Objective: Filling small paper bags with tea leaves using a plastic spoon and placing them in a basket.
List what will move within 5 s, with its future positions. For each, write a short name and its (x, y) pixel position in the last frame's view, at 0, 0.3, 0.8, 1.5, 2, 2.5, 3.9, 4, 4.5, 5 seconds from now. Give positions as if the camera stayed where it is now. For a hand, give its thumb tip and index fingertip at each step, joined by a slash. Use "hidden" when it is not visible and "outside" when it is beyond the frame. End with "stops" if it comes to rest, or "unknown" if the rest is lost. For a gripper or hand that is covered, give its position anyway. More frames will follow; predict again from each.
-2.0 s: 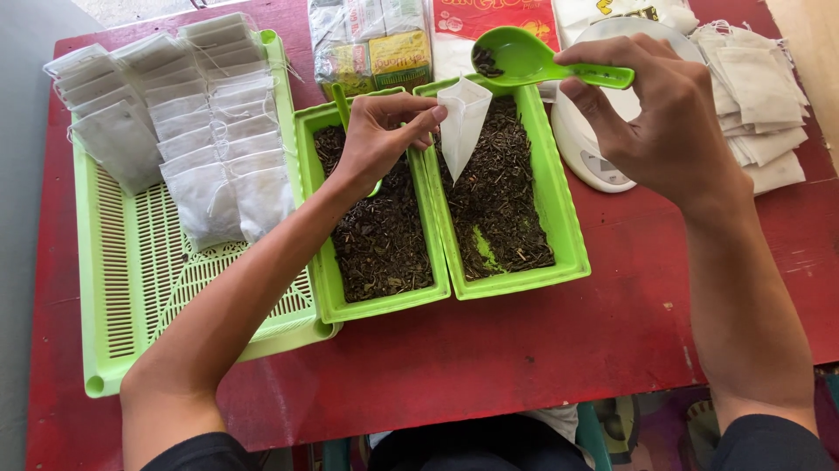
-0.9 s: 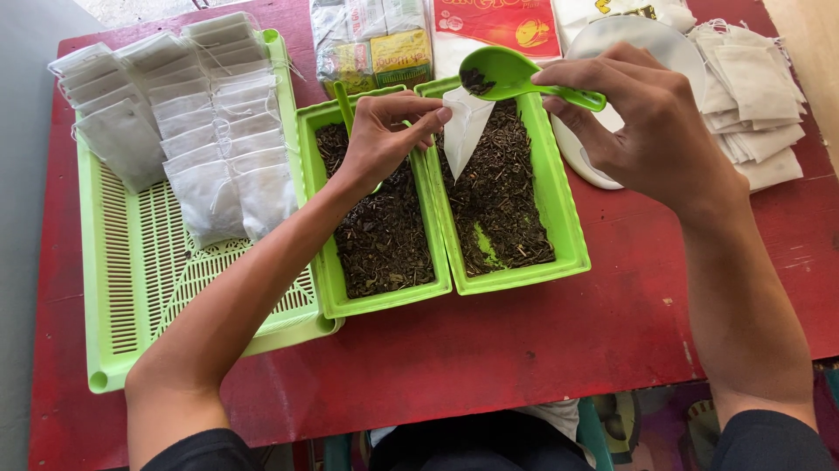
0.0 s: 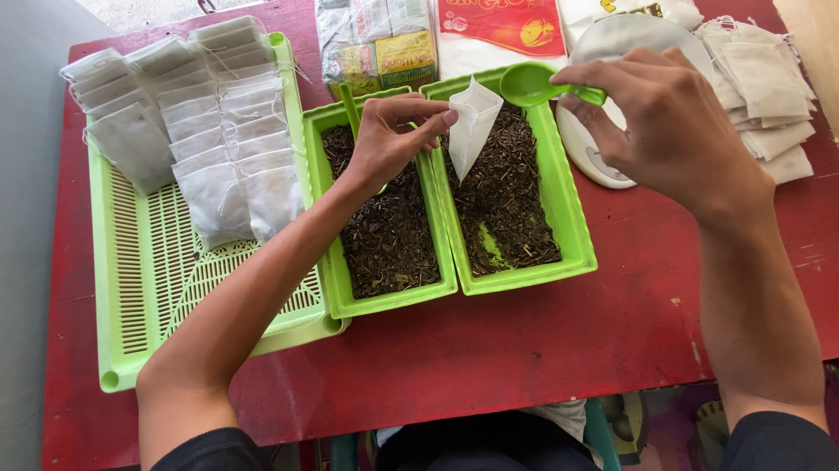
white paper tea bag: (471, 124) (472, 124) (471, 125) (471, 126) (472, 126) (472, 129) (497, 82) (489, 88) (485, 106) (505, 82)
green plastic spoon: (544, 86) (546, 130) (543, 138) (539, 124) (562, 65) (529, 78) (501, 210) stops
left hand: (454, 118)/(456, 115) (454, 118)/(456, 115) (454, 120)/(456, 116) (455, 120)/(456, 116) (455, 120)/(456, 117) (456, 121)/(458, 118) (458, 124)/(471, 120) (469, 142)/(473, 129) (470, 155)/(471, 137) (450, 135)/(430, 89)
right hand: (568, 111)/(558, 74) (563, 147)/(553, 118) (557, 156)/(552, 128) (555, 133)/(546, 118) (584, 78)/(580, 53) (560, 111)/(542, 75) (493, 134)/(485, 120) (489, 139)/(483, 125) (482, 156)/(488, 107) (494, 137)/(499, 113)

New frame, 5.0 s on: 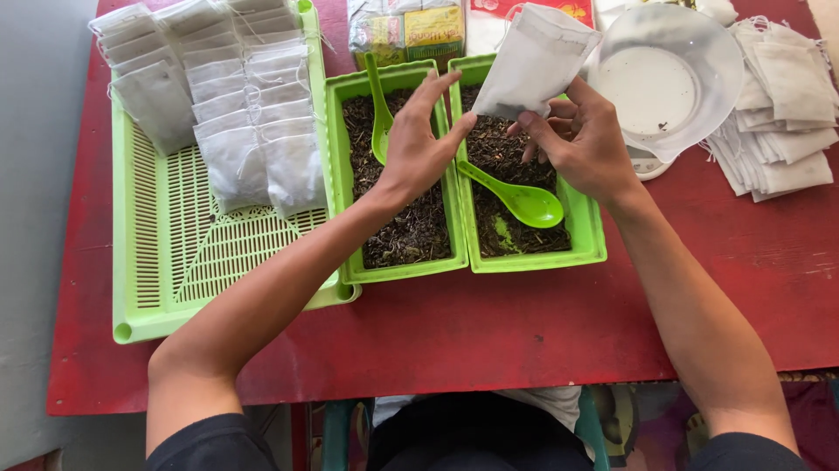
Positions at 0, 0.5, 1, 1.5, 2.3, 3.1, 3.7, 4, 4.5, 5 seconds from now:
white paper tea bag: (535, 63) (537, 49) (539, 53) (519, 47) (480, 41) (489, 22) (473, 14) (482, 14) (488, 45) (480, 24)
left hand: (473, 116)/(457, 67) (473, 108)/(471, 74) (460, 106)/(455, 60) (460, 111)/(455, 67) (473, 113)/(458, 77) (483, 63)/(479, 49) (471, 66)/(473, 48) (465, 64)/(468, 49) (478, 70)/(476, 45) (473, 61)/(472, 62)
right hand: (519, 118)/(526, 94) (521, 103)/(526, 79) (522, 104)/(529, 78) (515, 103)/(517, 71) (491, 76)/(501, 58) (493, 65)/(499, 41) (493, 67)/(496, 38) (492, 63)/(503, 52) (491, 63)/(492, 51) (490, 70)/(493, 61)

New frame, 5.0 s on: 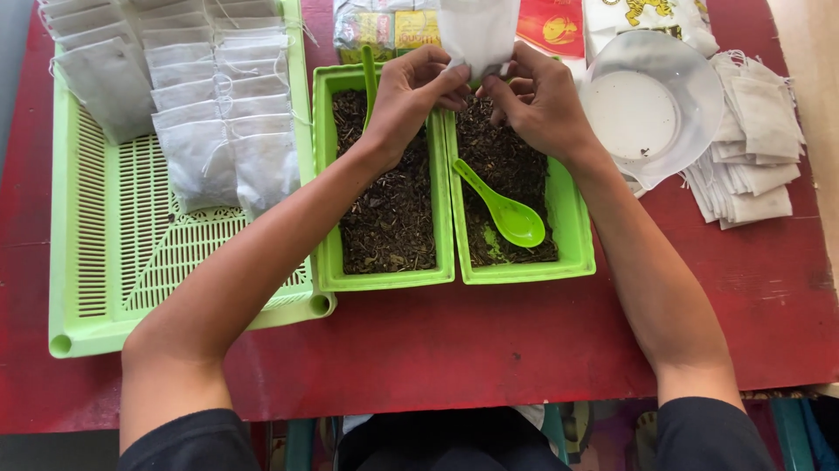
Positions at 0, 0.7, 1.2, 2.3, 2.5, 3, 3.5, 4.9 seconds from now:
white paper tea bag: (478, 34) (482, 46) (488, 37) (488, 49) (483, 38) (485, 39) (488, 38) (489, 34)
left hand: (470, 72)/(468, 73) (469, 80)/(457, 68) (476, 86)/(461, 73) (481, 91)/(476, 71) (478, 79)/(476, 67) stops

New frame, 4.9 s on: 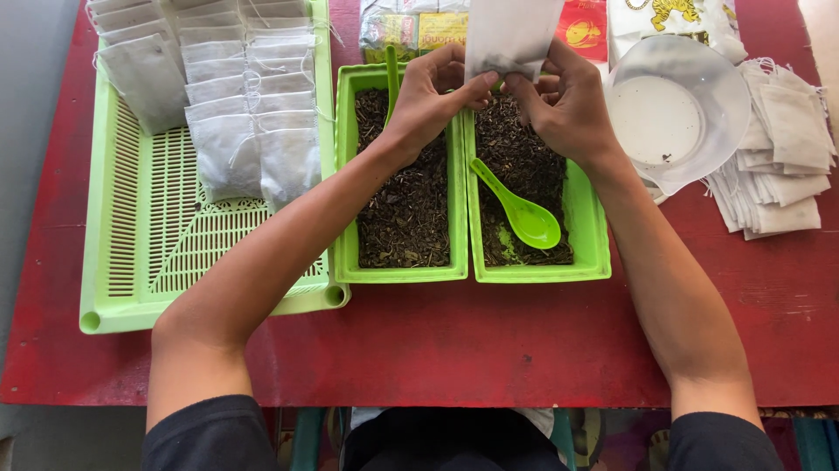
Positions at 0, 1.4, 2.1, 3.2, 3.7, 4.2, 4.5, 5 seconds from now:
white paper tea bag: (511, 35) (496, 59) (500, 52) (500, 64) stops
green plastic spoon: (519, 211) (519, 211) (519, 211) (519, 211) (511, 214) (523, 175) (563, 102) (565, 88)
left hand: (497, 80)/(491, 68) (493, 81)/(498, 72) (484, 67)/(492, 55) stops
right hand: (507, 78)/(515, 65) (506, 77)/(522, 58) (497, 93)/(528, 75) (526, 85)/(542, 72) (489, 201)/(510, 182) (514, 152)/(505, 141) (575, 77)/(573, 71) (580, 61)/(582, 59)

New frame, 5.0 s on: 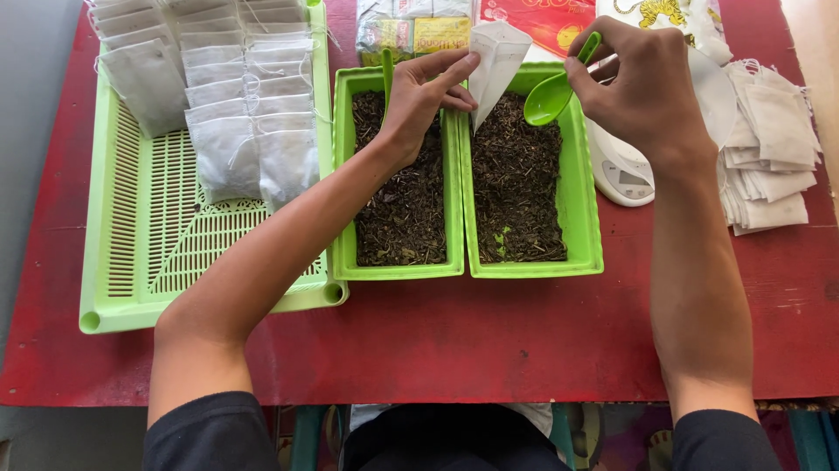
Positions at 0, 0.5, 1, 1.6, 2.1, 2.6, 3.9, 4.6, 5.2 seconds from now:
white paper tea bag: (494, 68) (495, 71) (495, 69) (497, 71) (499, 75) (502, 81) (501, 91) stops
green plastic spoon: (557, 89) (548, 80) (534, 76) (543, 89) (565, 74) (595, 21) (550, 45) (549, 177) (522, 166)
left hand: (477, 62)/(482, 57) (477, 63)/(482, 58) (478, 63)/(483, 57) (480, 66)/(483, 61) (485, 72)/(486, 65) (490, 73)/(492, 67) (491, 78)/(494, 74) (486, 72)/(478, 76) (486, 72)/(479, 75)
right hand: (571, 62)/(573, 60) (558, 57)/(555, 52) (544, 69)/(538, 53) (558, 71)/(554, 67) (585, 49)/(590, 43) outside (571, 38)/(570, 40) (534, 152)/(547, 150) (514, 165)/(530, 155)

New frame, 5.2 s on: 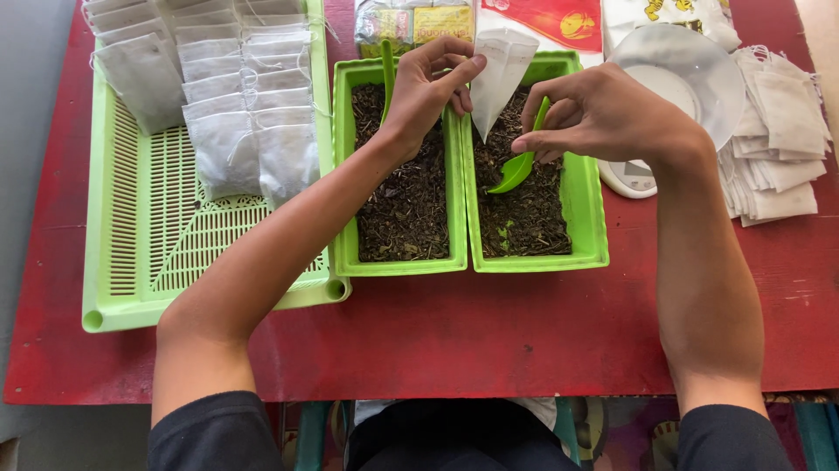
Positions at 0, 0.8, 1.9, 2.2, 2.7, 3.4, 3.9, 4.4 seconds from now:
white paper tea bag: (498, 77) (500, 77) (505, 83) (502, 83) (488, 65) (480, 51) (504, 31) (510, 26)
green plastic spoon: (524, 157) (513, 173) (572, 12) (559, 12) (559, 119) (503, 189) stops
left hand: (486, 61)/(480, 64) (486, 62)/(481, 65) (495, 71)/(496, 67) (493, 67)/(496, 62) (468, 58)/(469, 55) (453, 54)/(474, 35) (473, 56)/(489, 50) (481, 60)/(476, 53)
right hand: (516, 156)/(532, 146) (518, 155)/(513, 147) outside (584, 9)/(588, 7) (570, 86)/(580, 28) (511, 84)/(518, 73) (520, 52)/(540, 52) (537, 50)/(549, 45)

